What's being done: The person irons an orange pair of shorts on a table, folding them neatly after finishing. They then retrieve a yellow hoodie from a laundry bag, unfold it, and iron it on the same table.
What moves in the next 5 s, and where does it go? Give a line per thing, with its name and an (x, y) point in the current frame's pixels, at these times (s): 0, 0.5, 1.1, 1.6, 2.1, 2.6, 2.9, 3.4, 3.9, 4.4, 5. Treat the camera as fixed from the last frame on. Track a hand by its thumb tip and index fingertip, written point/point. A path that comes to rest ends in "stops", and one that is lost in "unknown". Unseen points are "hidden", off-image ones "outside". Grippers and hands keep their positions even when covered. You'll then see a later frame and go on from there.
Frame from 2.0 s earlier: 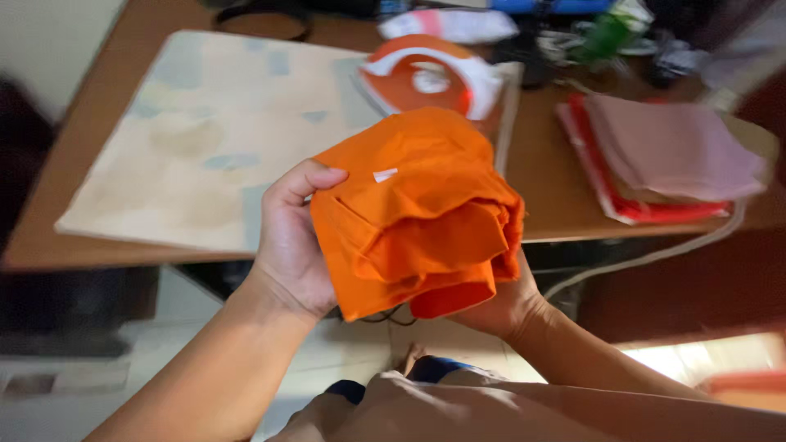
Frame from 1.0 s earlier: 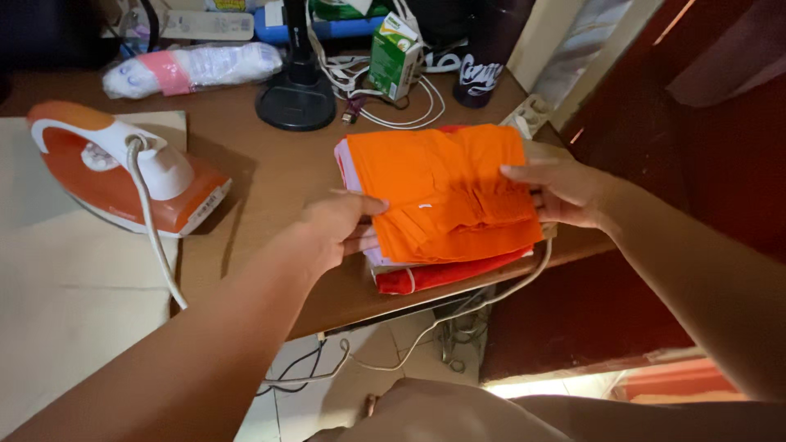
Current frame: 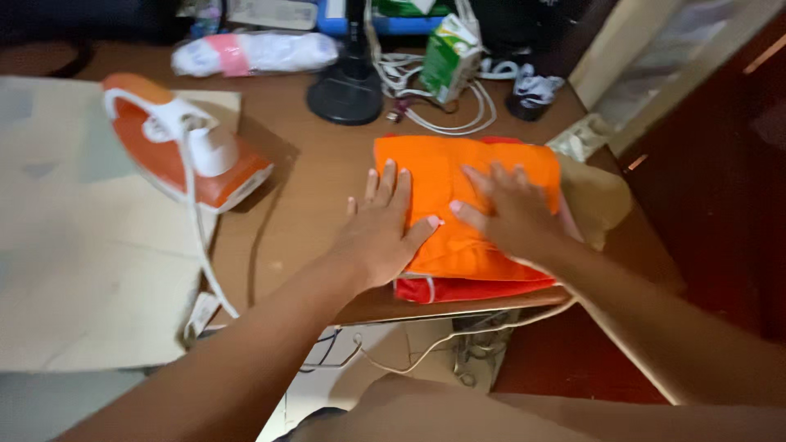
folded orange shorts: (464, 206) (375, 260) stops
orange and white iron: (184, 145) (184, 145) (184, 145) (184, 145) (184, 145) (184, 145) (184, 145) (184, 145) (184, 145) (184, 145) (201, 137)
left hand: (434, 219)/(401, 165) outside unknown
right hand: (457, 213)/(468, 170) (131, 250)/(106, 225) outside unknown

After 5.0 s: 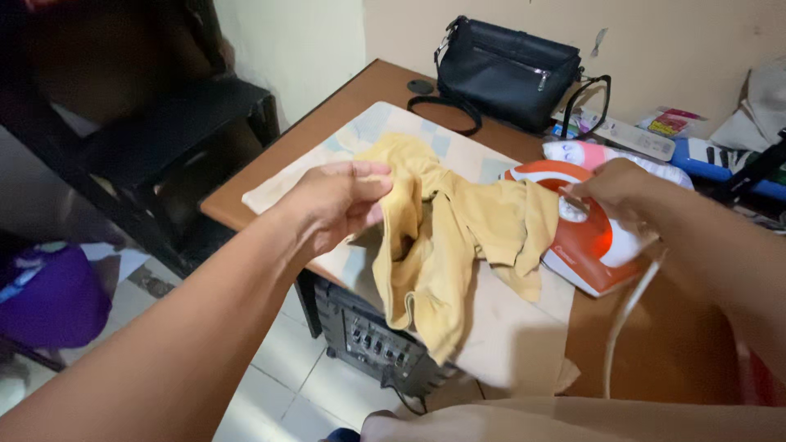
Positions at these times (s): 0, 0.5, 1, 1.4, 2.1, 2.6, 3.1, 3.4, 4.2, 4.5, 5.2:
yellow hoodie: (436, 233) (467, 226) (478, 230) (462, 231) (437, 209) (377, 229) (426, 129) (420, 212) (409, 213) (429, 138) (403, 155)
orange and white iron: (583, 223) (661, 172) (714, 210) (553, 150) stops
left hand: (384, 182)/(389, 171) (471, 192)/(476, 174) (507, 171)/(495, 154) (511, 203)/(503, 184) (343, 68)/(354, 70) (393, 232)/(399, 205) (357, 54)/(362, 48) (377, 103)/(378, 88) (418, 164)/(427, 166) (375, 35)/(395, 50) (395, 18)/(432, 34)
right hand: (568, 194)/(579, 195) (672, 209)/(675, 196) (672, 267)/(708, 254) (568, 232)/(569, 236) (732, 290)/(713, 273) (427, 231)/(446, 238) (650, 178)/(649, 195) (567, 232)/(587, 230) (489, 158)/(492, 162) (690, 156)/(684, 156) (507, 189)/(511, 188)

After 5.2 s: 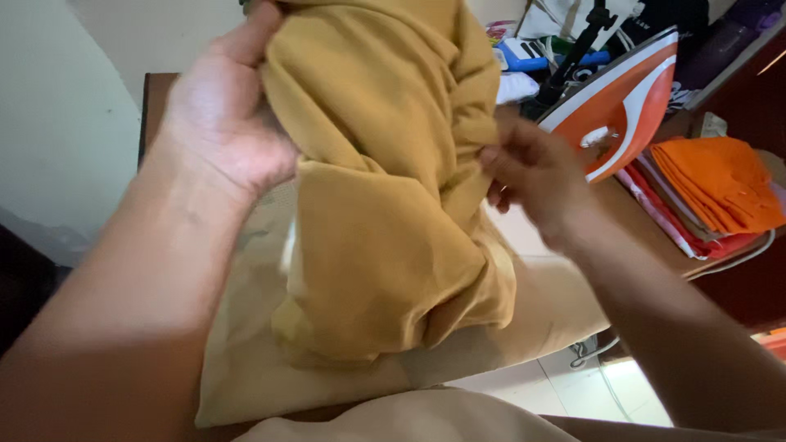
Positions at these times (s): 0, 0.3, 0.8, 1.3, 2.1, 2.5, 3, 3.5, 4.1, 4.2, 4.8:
yellow hoodie: (387, 184) (384, 165) (394, 237) (378, 238) (372, 235) (366, 235) (371, 233) (395, 239) (400, 241) (398, 243) (389, 243)
left hand: (266, 3)/(332, 8) (152, 32)/(191, 42) (409, 208)/(394, 191) (408, 258)/(391, 249) (387, 165)/(372, 171) (423, 232)/(410, 232) (466, 206)/(423, 223) (396, 138)/(403, 166) (391, 133)/(398, 152) (417, 144)/(417, 162) (381, 136)/(398, 135)
right hand: (496, 152)/(492, 149) (661, 94)/(643, 89) (564, 151)/(558, 154) (457, 250)/(463, 231) (463, 280)/(450, 265) (445, 254)/(445, 253) (498, 193)/(475, 192) (535, 169)/(513, 177) (555, 172)/(530, 169) (553, 170)/(526, 171) (550, 184)/(537, 195)

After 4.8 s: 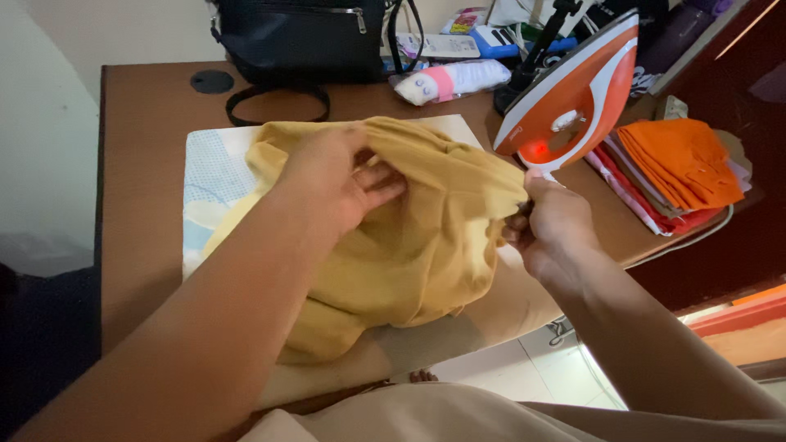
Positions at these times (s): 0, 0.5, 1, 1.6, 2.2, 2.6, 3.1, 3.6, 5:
yellow hoodie: (375, 239) (363, 247) (371, 230) (366, 237) (366, 250) (368, 251) (384, 227) (351, 169) (352, 198)
left hand: (362, 131)/(379, 128) (366, 136)/(391, 140) (377, 137)/(361, 147) (385, 118)/(393, 151) (412, 224)/(392, 178) (440, 247)/(435, 243) (329, 151)/(305, 133) (412, 111)/(383, 91) (363, 84)/(372, 123)
right hand: (531, 172)/(519, 184) (453, 180)/(457, 183) (530, 157)/(507, 153) (481, 162)/(475, 159) (484, 357)/(446, 300) (544, 333)/(535, 316) (552, 233)/(553, 233) (480, 101)/(459, 99) (464, 152)/(474, 167)

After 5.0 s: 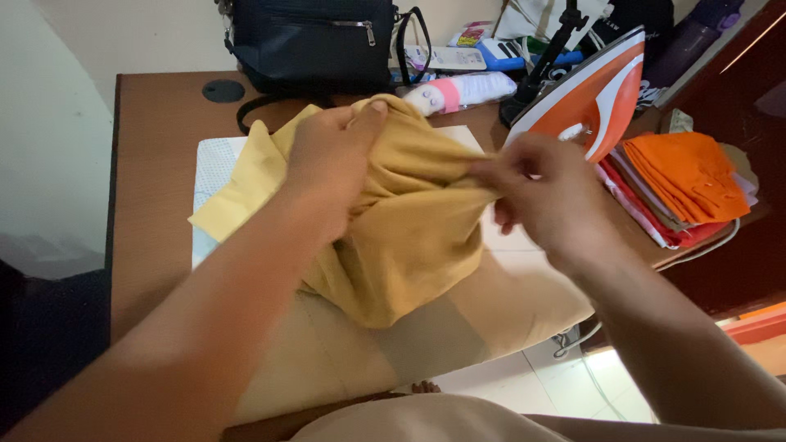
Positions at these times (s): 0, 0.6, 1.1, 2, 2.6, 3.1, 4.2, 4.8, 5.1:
yellow hoodie: (368, 209) (380, 223) (373, 235) (271, 247) (346, 185) (325, 250) (304, 232) (295, 254) (295, 247)
left hand: (383, 100)/(390, 137) (498, 191)/(478, 203) (403, 125)/(432, 148) outside (285, 254)/(276, 232) (227, 215)/(205, 218) (199, 200)/(200, 181) (195, 283)/(197, 263) (179, 291)/(168, 298)
right hand: (479, 167)/(488, 181) (537, 141)/(490, 149) (463, 190)/(469, 197) (386, 189)/(386, 121) (448, 46)/(427, 70) (454, 229)/(448, 208) (431, 198)/(428, 184) (275, 240)/(247, 230) (388, 293)/(385, 276)

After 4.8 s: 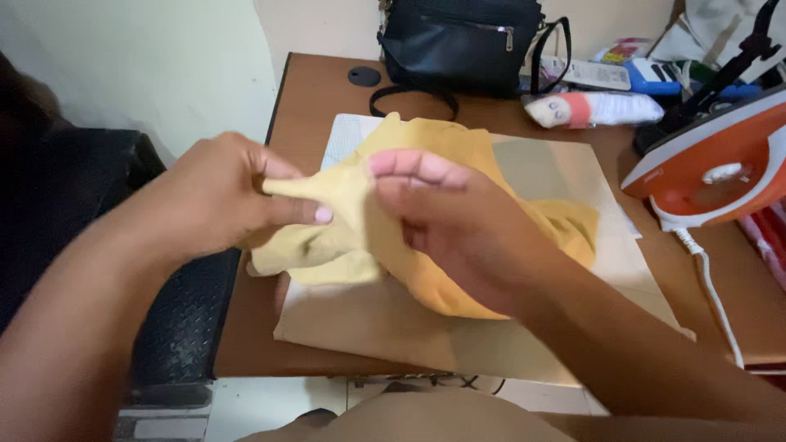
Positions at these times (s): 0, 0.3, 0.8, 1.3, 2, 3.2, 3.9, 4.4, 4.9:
yellow hoodie: (399, 221) (396, 218) (405, 210) (423, 198) (547, 192) (459, 216) (447, 210) (481, 207) (524, 133)
orange and white iron: (718, 162) (718, 162) (718, 162) (718, 162) (718, 162) (718, 162) outside outside outside
left hand: (318, 221)/(320, 207) (300, 226)/(288, 230) (295, 167)/(307, 160) (283, 164)/(268, 143) (473, 98)/(483, 103) (311, 221)/(317, 230) (299, 236)/(308, 241) (294, 219)/(298, 226) (300, 112)/(298, 127)
right hand: (398, 199)/(373, 187) (467, 287)/(468, 271) (421, 283)/(438, 265) (608, 217)/(644, 163) (673, 117)/(681, 117) (715, 292)/(730, 305) (755, 193)/(758, 185) (692, 309)/(690, 301) (777, 203)/(774, 205)

